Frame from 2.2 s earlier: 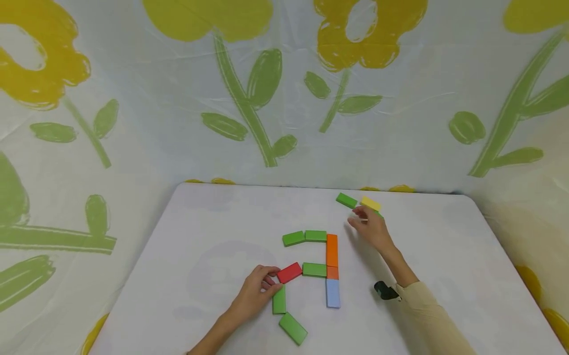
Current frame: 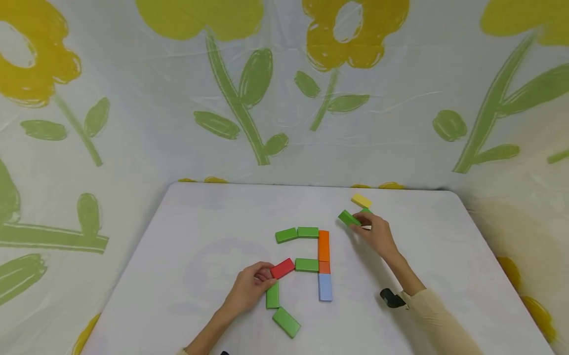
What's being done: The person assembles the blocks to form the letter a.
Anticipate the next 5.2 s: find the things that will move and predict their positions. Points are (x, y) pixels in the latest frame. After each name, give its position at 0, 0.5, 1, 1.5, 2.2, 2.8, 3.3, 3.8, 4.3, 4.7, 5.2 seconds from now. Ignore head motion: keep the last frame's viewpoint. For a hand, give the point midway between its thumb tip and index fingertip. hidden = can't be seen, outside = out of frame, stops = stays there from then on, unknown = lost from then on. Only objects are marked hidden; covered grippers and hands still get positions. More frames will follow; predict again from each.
long green block: (349, 219) (350, 244) (343, 270) (329, 297) (316, 327) (314, 326) stops
right hand: (355, 222) (355, 248) (347, 274) (333, 300) (320, 330) (318, 333) (316, 330) (322, 315) (337, 275) (346, 248) (363, 224)

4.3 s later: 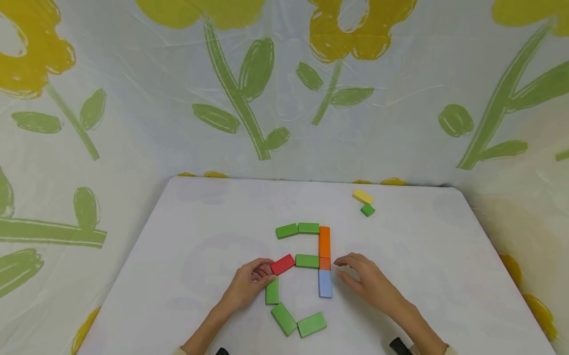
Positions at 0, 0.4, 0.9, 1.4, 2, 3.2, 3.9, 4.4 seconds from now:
small green square block: (367, 210) (367, 210) (367, 210) (368, 210) (366, 215) (347, 274) (339, 306) (337, 308)
right hand: (338, 272) (347, 246) (365, 221) (374, 210) (371, 216) (351, 275) (343, 305) (340, 309)

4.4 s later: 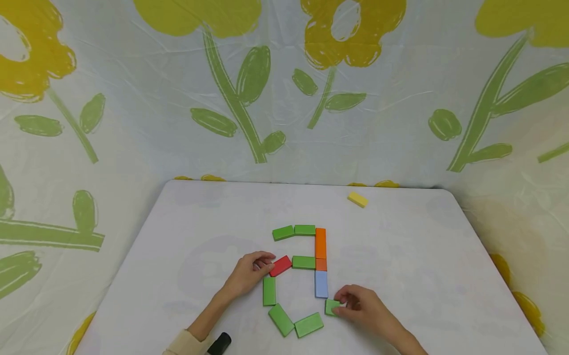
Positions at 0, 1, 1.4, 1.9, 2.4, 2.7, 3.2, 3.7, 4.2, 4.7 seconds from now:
yellow block: (357, 199) (357, 199) (357, 199) (357, 199) (357, 199) (357, 199) (356, 199) (356, 199) (356, 200) (357, 212)
right hand: (335, 308) (327, 308) (332, 294) (340, 262) (349, 231) (354, 218) (364, 201) (363, 198) (363, 200) (364, 213)

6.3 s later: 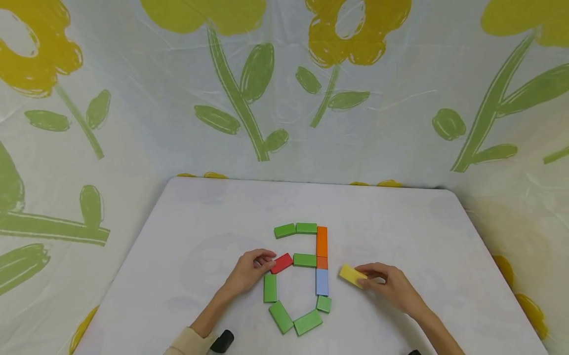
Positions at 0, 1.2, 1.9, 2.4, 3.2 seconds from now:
yellow block: (353, 276) (344, 301) (346, 318) (341, 317) (341, 315)
right hand: (359, 278) (348, 301) (351, 319) (348, 318) (348, 315)

